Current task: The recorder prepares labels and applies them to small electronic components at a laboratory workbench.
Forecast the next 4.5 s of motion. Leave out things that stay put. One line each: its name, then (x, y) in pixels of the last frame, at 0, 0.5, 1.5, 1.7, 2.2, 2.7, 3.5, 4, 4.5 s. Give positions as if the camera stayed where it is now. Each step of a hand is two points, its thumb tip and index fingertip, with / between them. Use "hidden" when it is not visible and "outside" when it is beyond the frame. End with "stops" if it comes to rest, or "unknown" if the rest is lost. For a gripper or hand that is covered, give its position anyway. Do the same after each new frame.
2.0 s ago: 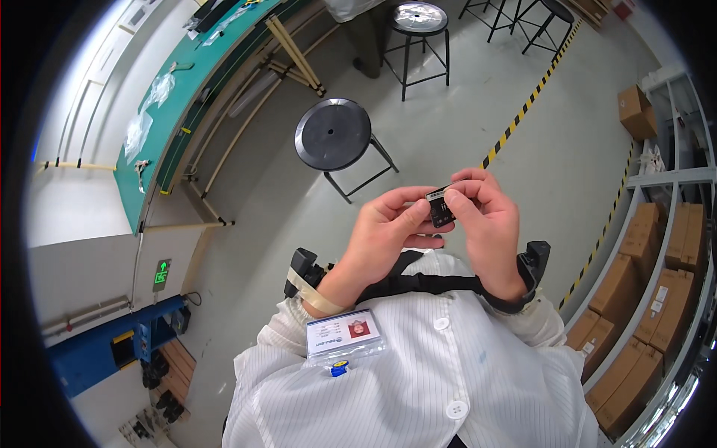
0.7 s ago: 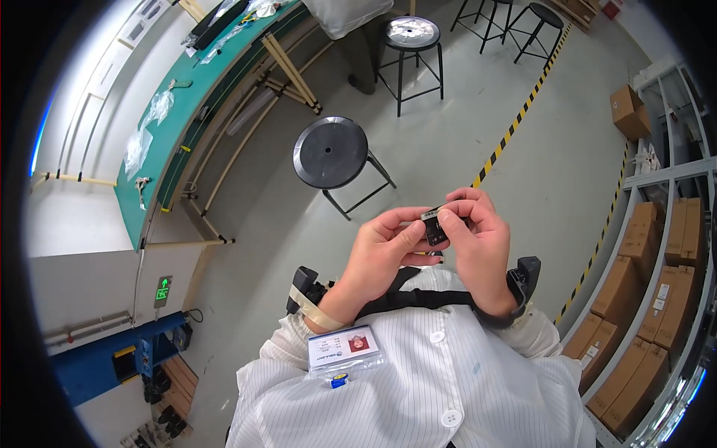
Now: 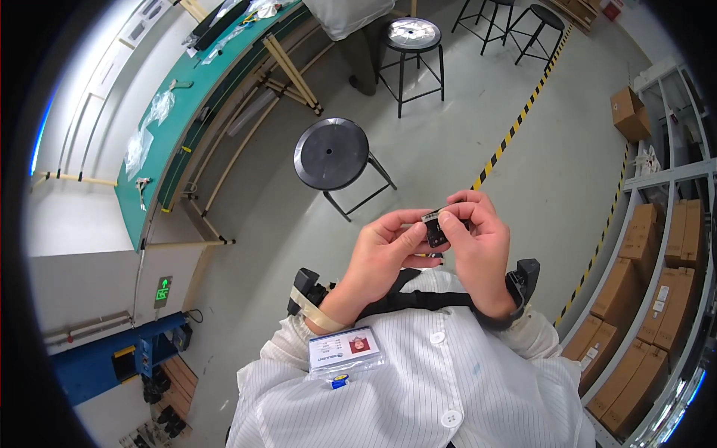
small black circuit board: (437, 227) (437, 228) (438, 228) (439, 227) (436, 228) (434, 224) (436, 221) (442, 217) (487, 202)
left hand: (420, 224)/(431, 213) (420, 225)/(431, 214) (419, 224)/(431, 213) (418, 223)/(430, 214) (418, 219)/(428, 214) (415, 214)/(423, 213) (413, 210)/(418, 215) (433, 204)/(424, 211) (469, 188)/(474, 197)
right hand: (447, 216)/(446, 216) (447, 217)/(446, 217) (446, 217)/(447, 217) (445, 217)/(446, 217) (443, 217)/(444, 217) (448, 215)/(444, 211) (451, 219)/(450, 202) (456, 217)/(455, 200) (504, 199)/(498, 191)

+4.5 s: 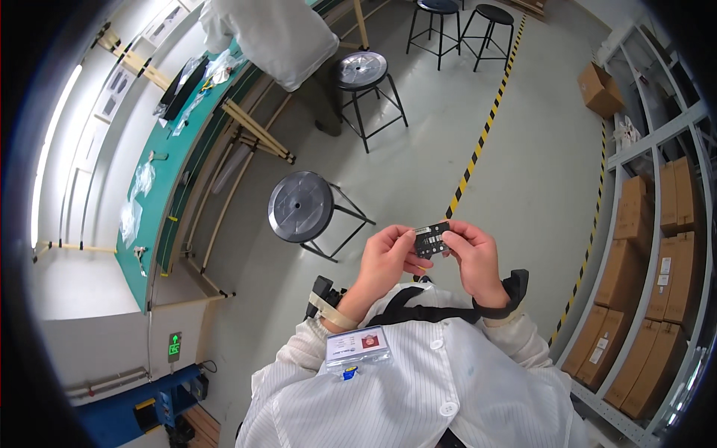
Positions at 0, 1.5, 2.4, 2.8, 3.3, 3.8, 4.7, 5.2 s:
small black circuit board: (431, 240) (443, 48) outside outside outside outside outside outside
left hand: (410, 231)/(419, 237) (437, 52)/(436, 58) outside/(426, 2) outside outside outside outside outside
right hand: (448, 234)/(442, 226) (449, 55)/(447, 53) outside outside outside outside outside outside

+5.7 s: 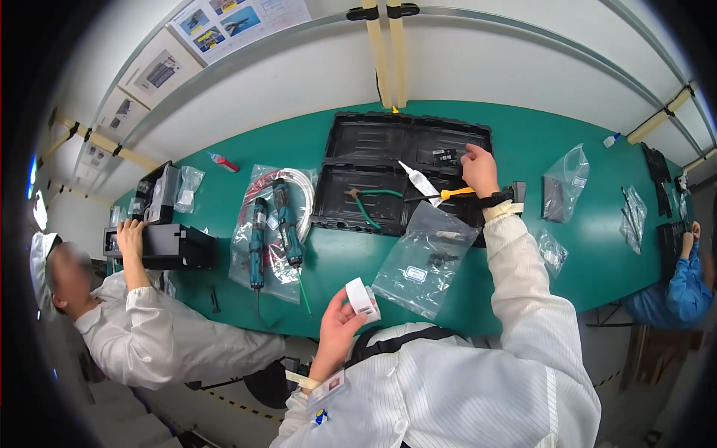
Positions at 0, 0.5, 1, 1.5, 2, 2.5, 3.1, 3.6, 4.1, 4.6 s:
white label backing strip: (362, 300) (374, 292) (392, 294) (394, 289) (394, 293) (388, 316) (393, 300) (382, 296) (373, 289) (376, 288)
left hand: (364, 312)/(355, 287) (373, 308)/(361, 273) (386, 308)/(381, 276) (390, 304)/(383, 271) (379, 307)/(382, 290) (374, 313)/(385, 304) (380, 309)/(384, 302) stops
right hand: (464, 156)/(466, 148) (428, 272)/(426, 264) (410, 301)/(409, 281) (408, 299)/(412, 283) (405, 303)/(409, 288) (403, 311)/(402, 300) (404, 308)/(403, 297) (397, 316)/(396, 308) (394, 315)/(394, 306) (401, 304)/(400, 301)

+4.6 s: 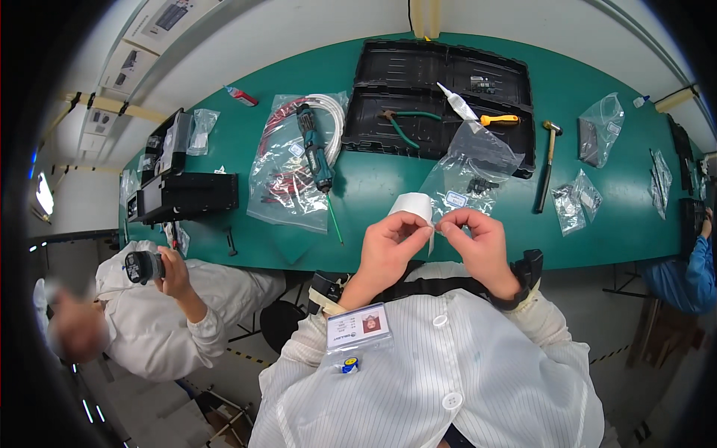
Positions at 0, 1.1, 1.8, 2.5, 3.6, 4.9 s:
small barcode sticker: (437, 226) (458, 219) (441, 231) (460, 231) (434, 226) (520, 226)
left hand: (426, 232)/(425, 227) (404, 216)/(401, 204) (435, 237)/(440, 224) (449, 234)/(454, 227) (400, 277)/(402, 267) (279, 231)/(260, 226)
right hand: (445, 227)/(444, 224) (468, 216)/(462, 216) (451, 236)/(455, 231) (473, 235)/(474, 225) (444, 223)/(441, 226) (522, 231)/(523, 231)

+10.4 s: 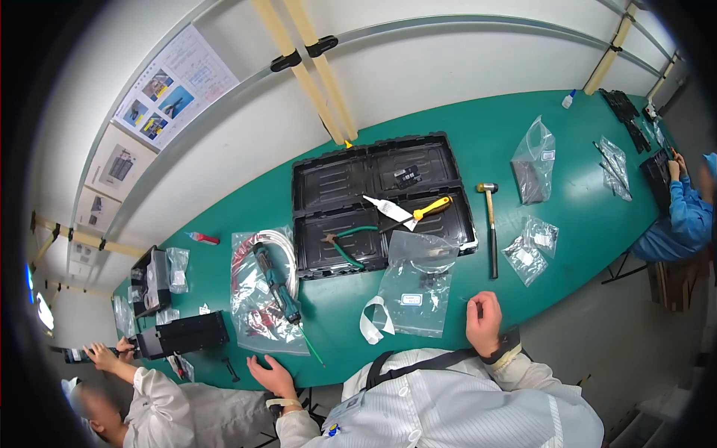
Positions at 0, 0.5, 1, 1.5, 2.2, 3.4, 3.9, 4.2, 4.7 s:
right hand: (473, 303)/(476, 303) (473, 304)/(476, 303) (472, 303)/(475, 303) (473, 303)/(476, 302) (474, 298)/(475, 298) (438, 294)/(440, 290) (205, 343)/(209, 337) (98, 359)/(89, 343) (96, 358)/(84, 339)

